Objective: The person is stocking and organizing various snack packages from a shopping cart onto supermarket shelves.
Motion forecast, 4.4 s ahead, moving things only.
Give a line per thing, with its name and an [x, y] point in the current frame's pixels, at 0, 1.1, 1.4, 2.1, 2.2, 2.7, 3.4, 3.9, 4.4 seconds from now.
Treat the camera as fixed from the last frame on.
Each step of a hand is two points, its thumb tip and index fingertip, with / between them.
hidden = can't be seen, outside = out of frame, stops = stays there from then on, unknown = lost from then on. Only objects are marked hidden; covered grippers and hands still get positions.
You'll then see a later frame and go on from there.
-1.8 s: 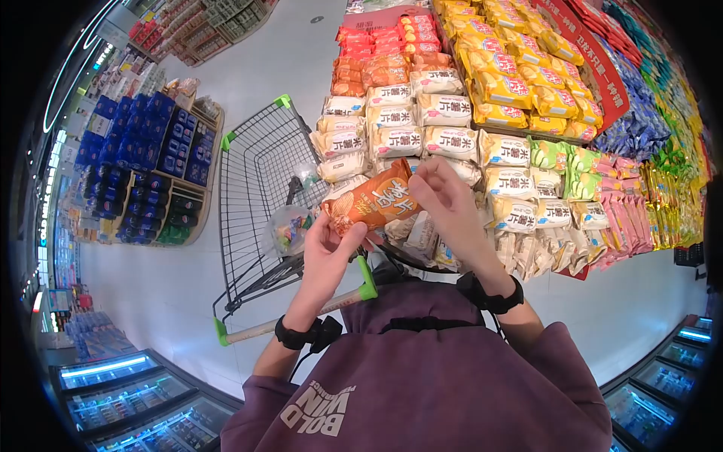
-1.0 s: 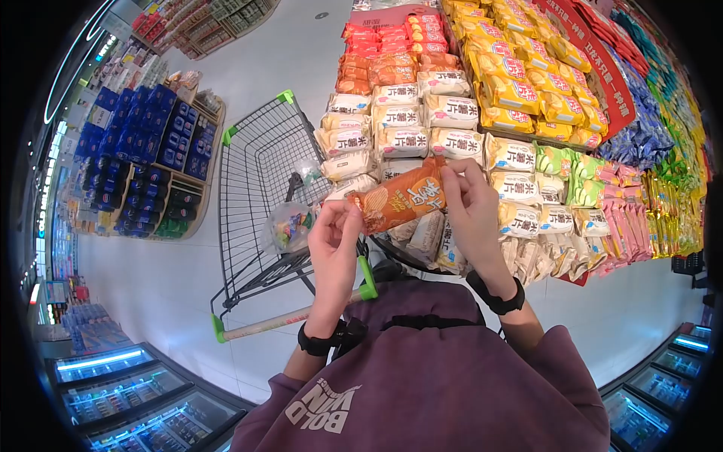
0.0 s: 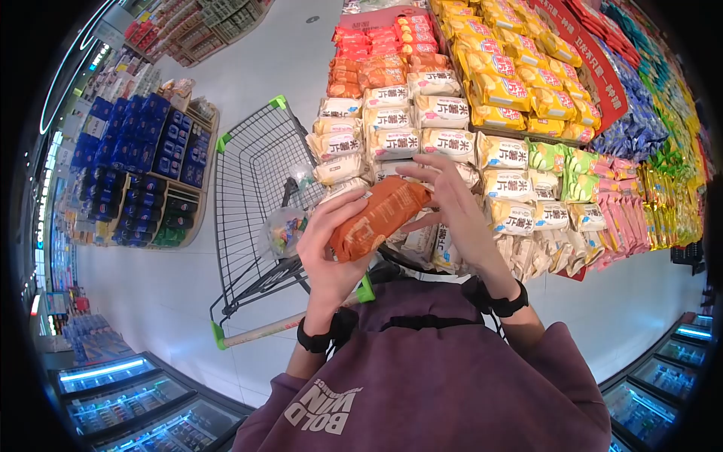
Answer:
orange snack pack: [378, 217] [360, 203] [370, 202] [385, 231] [385, 238] [383, 254] [360, 76] [407, 39] [421, 43]
left hand: [378, 233]/[363, 202] [364, 226]/[355, 185] [361, 221]/[367, 190] [367, 227]/[380, 207] [370, 230]/[374, 204] [383, 254]/[377, 235] [347, 97]/[335, 77] [374, 35]/[374, 40] [406, 50]/[401, 48]
right hand: [427, 181]/[417, 161] [388, 238]/[387, 187] [388, 238]/[392, 199] [393, 260]/[390, 194] [391, 262]/[392, 201] [399, 277]/[395, 233] [399, 78]/[381, 55] [426, 38]/[414, 31] [431, 45]/[423, 33]

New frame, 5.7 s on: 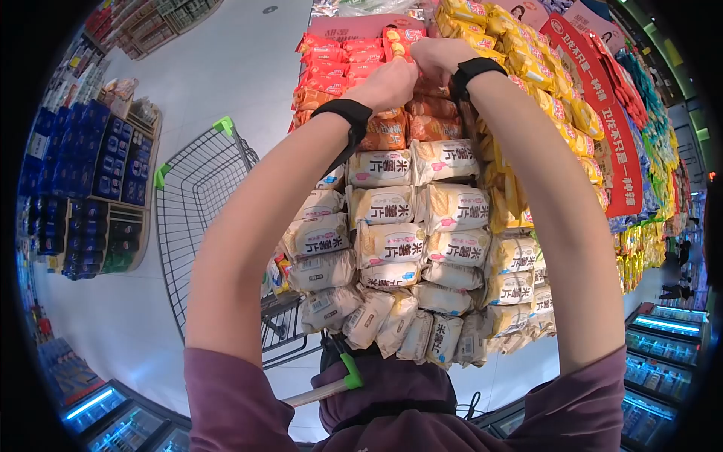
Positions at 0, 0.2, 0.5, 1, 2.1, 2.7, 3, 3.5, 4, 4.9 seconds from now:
orange snack pack: [429, 86] [432, 89] [426, 85] [426, 85] [433, 104] [426, 85] stops
left hand: [407, 87]/[403, 84] [403, 95]/[408, 91] [384, 110]/[396, 95] [306, 165]/[321, 150] [415, 102]/[413, 91] [209, 264]/[227, 250] [204, 306]/[206, 296] [222, 307]/[227, 303] [221, 268]/[217, 261] [238, 271]/[241, 271]
right hand: [437, 74]/[432, 65] [442, 75]/[438, 67] [450, 53]/[435, 52] [455, 62]/[453, 60] [440, 82]/[439, 81] [350, 115]/[346, 101] [202, 235]/[204, 226] [232, 289]/[228, 286] [253, 296]/[255, 292] [246, 293]/[254, 287]

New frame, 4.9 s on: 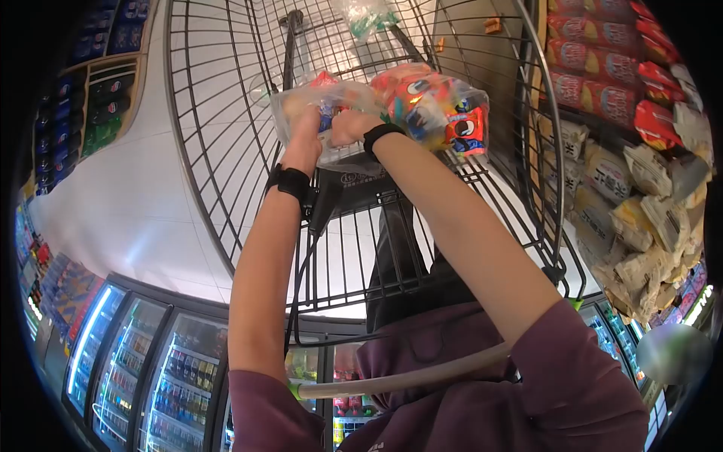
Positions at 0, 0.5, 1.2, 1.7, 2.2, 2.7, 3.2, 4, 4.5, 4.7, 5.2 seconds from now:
cream rice chip pack: hidden [383, 178] [568, 377] [623, 382] [636, 371] [641, 394] [644, 379] [647, 378] [655, 363] [654, 362] [644, 371]
left hand: [317, 107]/[319, 106] [388, 106]/[393, 122] [551, 376]/[581, 363] [622, 392]/[634, 380] [630, 388]/[623, 382] [622, 428]/[624, 414] [637, 396]/[630, 382] [638, 410]/[638, 392] [630, 390]/[620, 373] [628, 401]/[616, 390] [638, 400]/[635, 386]
right hand: [332, 144]/[342, 134] [376, 143]/[400, 156] [596, 381]/[585, 354] [640, 366]/[637, 359] [652, 361]/[646, 354] [664, 371]/[656, 361] [661, 375]/[656, 365] [672, 355]/[661, 348] [670, 355]/[659, 352] [668, 346]/[658, 339] [664, 350]/[654, 344]

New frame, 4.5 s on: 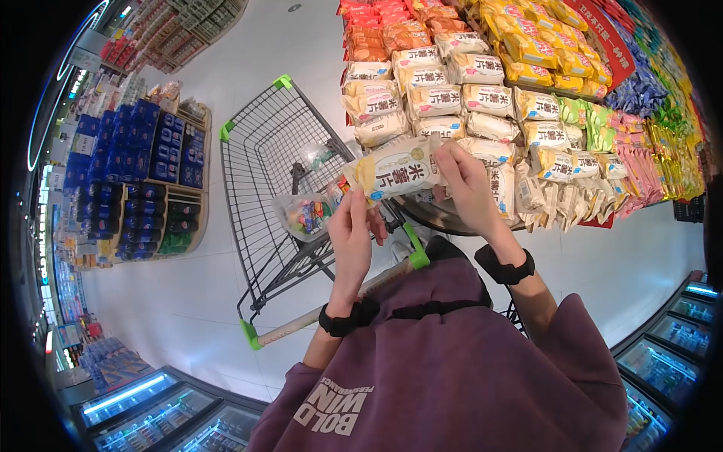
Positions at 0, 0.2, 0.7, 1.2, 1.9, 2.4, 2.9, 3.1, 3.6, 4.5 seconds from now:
cream rice chip pack: [395, 171] [401, 172] [404, 185] [399, 184] [393, 179] [400, 185] [403, 181] [398, 179] [398, 196] [558, 189]
left hand: [357, 193]/[376, 204] [355, 197]/[368, 210] [355, 186]/[368, 191] [345, 189]/[364, 199] [384, 191]/[374, 174] [382, 193]/[380, 175] [395, 198]/[386, 178] [402, 203]/[381, 175] [407, 215]/[385, 180] [543, 191]/[532, 168]
right hand: [439, 152]/[431, 168] [443, 155]/[442, 169] [444, 162]/[442, 175] [439, 155]/[442, 171] [410, 182]/[415, 160] [409, 168]/[415, 158] [412, 168]/[418, 155] [408, 186]/[414, 154] [415, 216]/[407, 175] [571, 209]/[576, 164]

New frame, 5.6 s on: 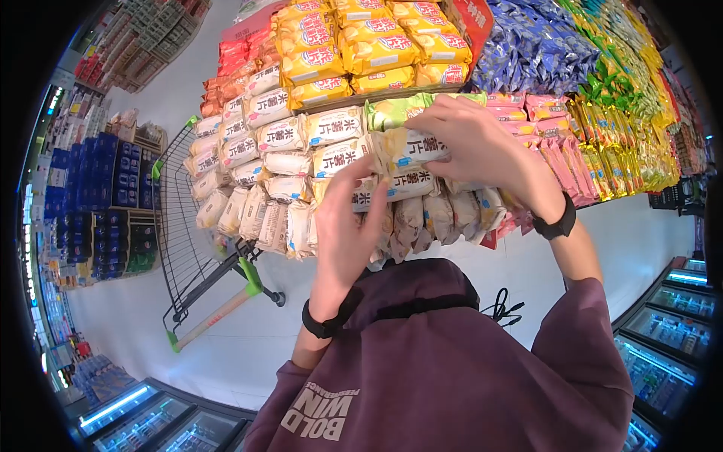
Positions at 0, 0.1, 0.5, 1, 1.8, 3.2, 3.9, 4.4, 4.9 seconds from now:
cream rice chip pack: [411, 148] [409, 157] [383, 180] [369, 192] [378, 221] [402, 149] stops
left hand: [386, 193]/[373, 157] [384, 189]/[339, 137] [358, 178]/[346, 162] [385, 224]/[358, 186] [364, 241]/[353, 209] [389, 199]/[375, 162] [390, 198]/[384, 170] [419, 212]/[417, 179] [428, 227]/[424, 189]
right hand: [429, 158]/[419, 127] [424, 174]/[407, 135] [409, 184]/[399, 147] [382, 169]/[379, 153] [391, 236]/[381, 191] [414, 161]/[394, 133] [404, 156]/[396, 137] [420, 154]/[404, 136] [432, 143]/[412, 133]

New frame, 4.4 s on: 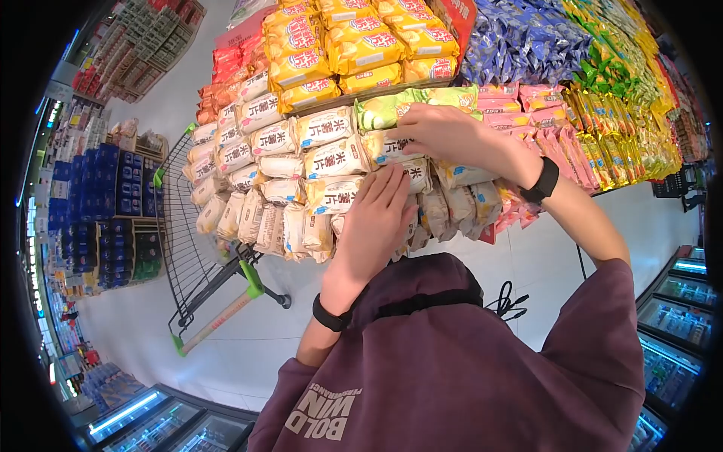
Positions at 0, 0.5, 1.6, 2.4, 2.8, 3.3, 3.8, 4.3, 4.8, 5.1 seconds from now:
cream rice chip pack: [391, 146] [392, 145] [392, 145] [387, 146] [389, 147] [394, 146] [401, 126] [298, 205] [272, 175] [273, 173]
left hand: [412, 209]/[408, 176] [421, 224]/[415, 186] [351, 214]/[351, 177] [350, 215]/[352, 177] [351, 215]/[351, 178] [352, 215]/[349, 177] [359, 215]/[347, 176] [285, 210]/[265, 185] [262, 178]/[255, 163] [273, 193]/[245, 162]
right hand: [410, 150]/[393, 134] [421, 139]/[401, 130] [418, 190]/[399, 168] [409, 153]/[390, 138] [406, 155]/[385, 128] [407, 157]/[394, 127] [413, 149]/[404, 107] [359, 234]/[339, 189] [342, 242]/[324, 213] [311, 230]/[299, 202]

